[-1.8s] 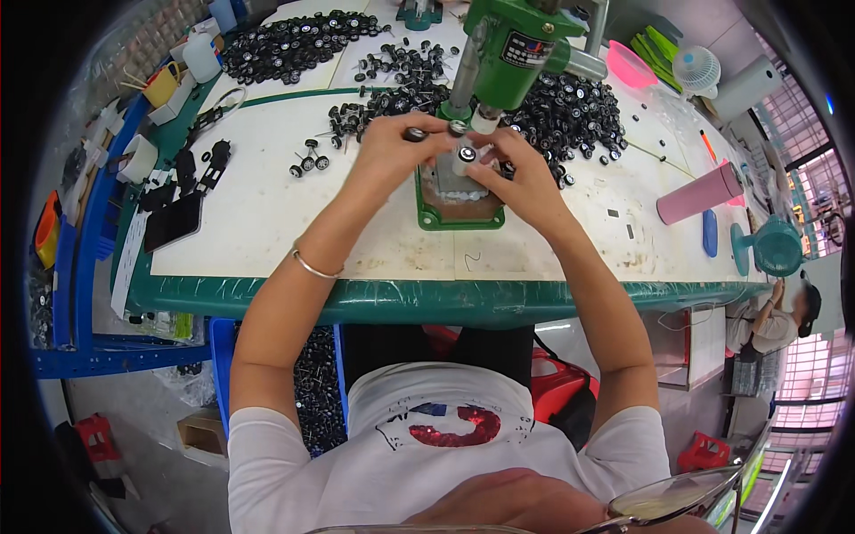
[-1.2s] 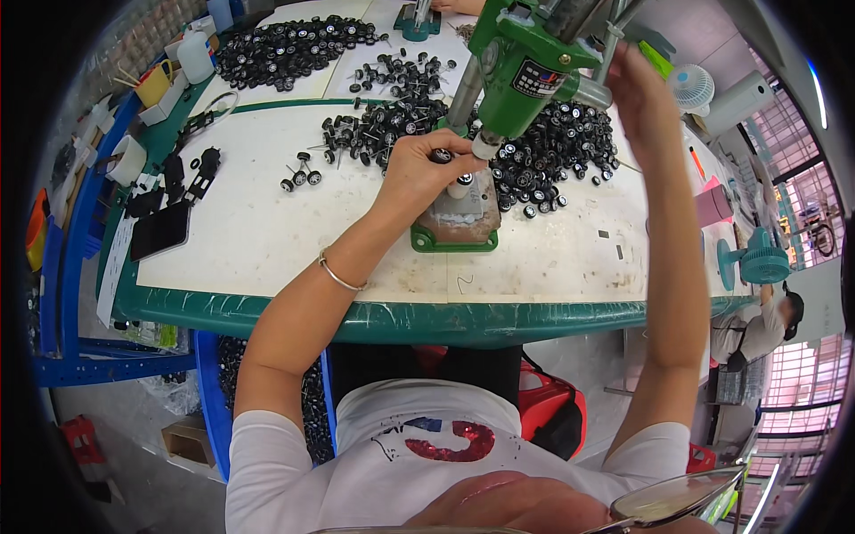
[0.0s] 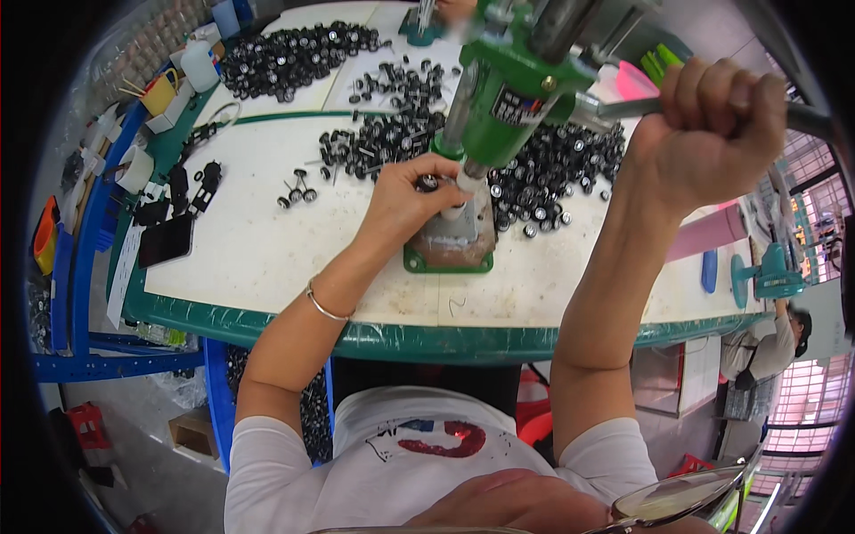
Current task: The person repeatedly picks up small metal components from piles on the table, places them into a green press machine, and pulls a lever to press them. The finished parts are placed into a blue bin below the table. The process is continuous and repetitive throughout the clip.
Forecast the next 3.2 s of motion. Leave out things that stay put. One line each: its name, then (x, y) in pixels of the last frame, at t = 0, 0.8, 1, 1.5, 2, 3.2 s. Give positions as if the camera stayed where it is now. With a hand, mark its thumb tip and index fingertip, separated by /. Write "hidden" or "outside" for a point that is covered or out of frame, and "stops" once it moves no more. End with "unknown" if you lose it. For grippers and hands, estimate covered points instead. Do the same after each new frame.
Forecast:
metal press lever: (655, 107) (645, 51) (623, 48) (612, 51) (603, 55) (603, 55)
bunch of black wheels on axles: (430, 182) (390, 155) (360, 164) (375, 179) (360, 188) (403, 173)
black toy wheel: hidden hidden hidden (530, 227) (519, 215) (455, 196)
left hand: (464, 197)/(466, 178) (399, 120)/(411, 119) (372, 118)/(379, 130) (383, 196)/(384, 176) (376, 197)/(372, 189) (434, 177)/(432, 167)
right hand: (768, 79)/(738, 118) outside (645, 35)/(615, 41) (540, 237)/(542, 224) (518, 215)/(518, 206) (551, 156)/(526, 154)

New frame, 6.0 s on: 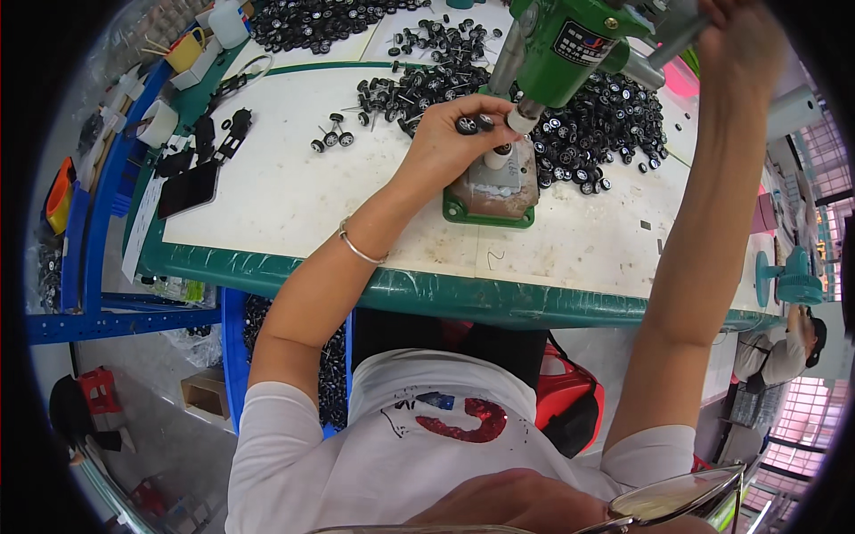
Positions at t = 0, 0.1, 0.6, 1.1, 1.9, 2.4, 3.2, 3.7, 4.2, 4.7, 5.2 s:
metal press lever: (681, 37) (664, 28) (661, 42) (662, 36) (664, 26) (664, 26) (683, 37) (698, 58) (685, 47) (658, 44) (664, 24)
bunch of black wheels on axles: (474, 124) (467, 113) (421, 150) (425, 113) (456, 123) (488, 122) (489, 126) (480, 126) (495, 127) (448, 119) (407, 146)
black toy wheel: hidden hidden hidden (591, 187) (505, 147) (505, 149) (505, 149) (505, 149) hidden hidden hidden
left hand: (512, 137)/(513, 116) (491, 121)/(491, 105) (422, 160)/(412, 145) (451, 132)/(447, 123) (492, 133)/(489, 123) (519, 141)/(517, 130) (521, 141)/(517, 127) (511, 141)/(512, 116) (518, 146)/(518, 121) (465, 99)/(467, 92) (448, 135)/(446, 126)

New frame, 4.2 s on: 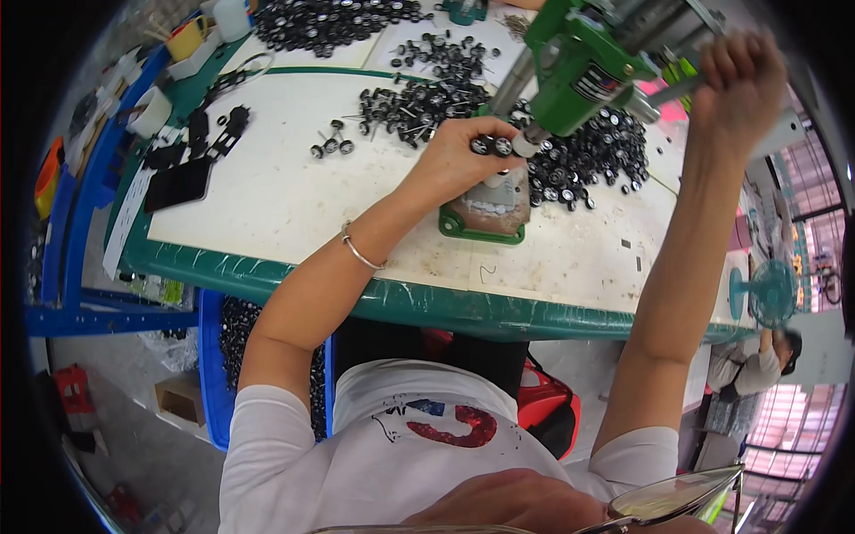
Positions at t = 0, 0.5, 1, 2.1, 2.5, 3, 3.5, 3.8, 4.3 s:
metal press lever: (683, 88) (655, 79) (663, 62) stops
bunch of black wheels on axles: (492, 146) (448, 135) (409, 158) hidden hidden hidden hidden hidden hidden
small group of wheeled axles: (333, 140) (333, 140) (333, 140) (350, 140) hidden hidden hidden hidden hidden
bunch of black wheels on axles: hidden hidden hidden hidden hidden (393, 107) (461, 124) (503, 137) (516, 140)
black toy wheel: hidden hidden (587, 202) (599, 200) (601, 201) (513, 159) (501, 165) stops
left hand: (513, 164)/(513, 140) (467, 116)/(468, 110) (450, 150)/(447, 141) (371, 141)/(368, 129) (405, 134)/(401, 127) (388, 85)/(401, 89) (466, 135)/(471, 115) (511, 157)/(510, 117) (519, 157)/(523, 122)
right hand: (759, 32)/(752, 56) (676, 50)/(660, 55) (588, 209)/(588, 199) (604, 198)/(598, 193) (603, 198)/(597, 193) (513, 153)/(507, 145) (518, 152)/(507, 150) (579, 140)/(565, 134) (651, 86)/(634, 82)

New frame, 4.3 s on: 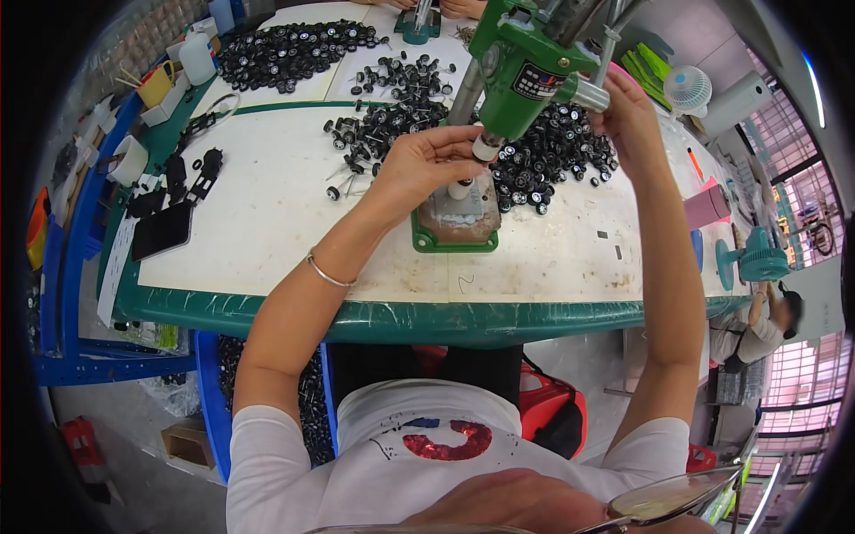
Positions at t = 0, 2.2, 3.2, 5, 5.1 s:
metal press lever: (608, 51) (630, 64) hidden (600, 46) (600, 46)
bunch of black wheels on axles: (474, 151) (471, 165) (376, 144) (428, 157) (427, 156)
black toy wheel: hidden hidden (542, 205) (464, 180) (464, 180)
left hand: (479, 167)/(480, 133) (473, 170)/(474, 150) (403, 152)/(399, 147) (464, 164)/(460, 154) (467, 164)/(465, 155)
right hand: (601, 75)/(584, 75) outside (535, 209)/(544, 199) (552, 195)/(555, 189) (557, 187)/(560, 181)

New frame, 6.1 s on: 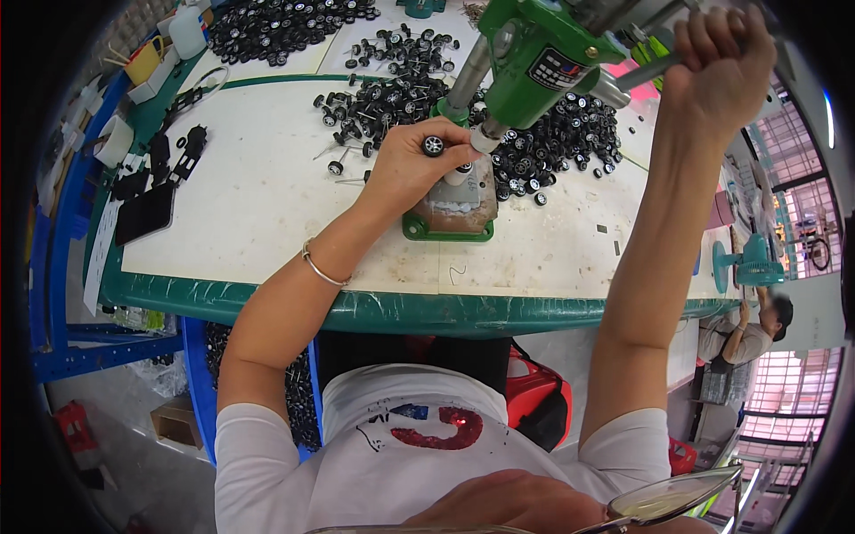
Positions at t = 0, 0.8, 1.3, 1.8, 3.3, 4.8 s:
metal press lever: (657, 67) (658, 71) (636, 40) (627, 46) (627, 46) (678, 90)
bunch of black wheels on axles: (433, 146) (451, 155) (355, 144) (362, 144) (443, 141) (451, 140)
black toy wheel: hidden hidden hidden (539, 196) (460, 168) hidden
left hand: (472, 157)/(472, 149) (481, 156)/(491, 136) (383, 156)/(378, 145) (388, 161)/(379, 155) (476, 158)/(472, 151) (479, 159)/(480, 140)
right hand: (748, 14)/(731, 31) (750, 23)/(734, 44) (651, 42)/(629, 38) (539, 208)/(542, 196) (597, 97)/(577, 90) (792, 91)/(759, 114)

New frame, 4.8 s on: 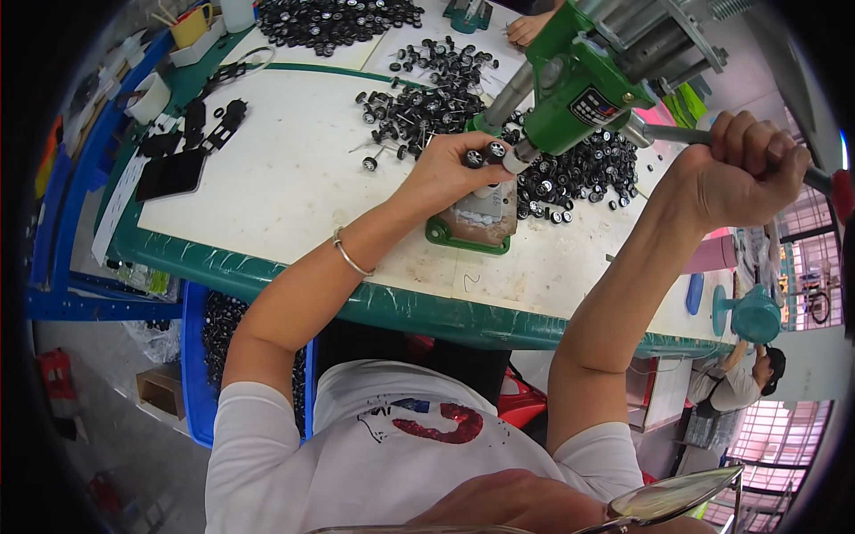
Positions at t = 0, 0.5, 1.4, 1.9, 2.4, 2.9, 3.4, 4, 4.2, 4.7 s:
metal press lever: (692, 136) (674, 87) (657, 89) (657, 89) (657, 89) (657, 89) (657, 89) (679, 85) (683, 95) (678, 125)
bunch of black wheels on axles: (484, 155) (476, 147) (362, 155) (378, 145) (410, 152) (455, 145) (468, 141) (471, 144) (469, 144) (462, 150)
black toy wheel: hidden hidden (564, 220) (563, 197) (492, 177) stops
left hand: (507, 176)/(510, 158) (503, 165)/(499, 157) (379, 170)/(379, 155) (408, 149)/(409, 144) (448, 158)/(447, 152) (498, 172)/(492, 163) (509, 170)/(503, 160) (507, 172)/(504, 162) (506, 173)/(502, 163) (505, 177)/(499, 168)
right hand: (798, 142)/(765, 162) (722, 18)/(709, 25) (561, 228)/(567, 218) (565, 195)/(563, 187) (495, 171)/(492, 162) (585, 165)/(575, 153) (712, 68)/(690, 57) (746, 20)/(729, 8) unknown

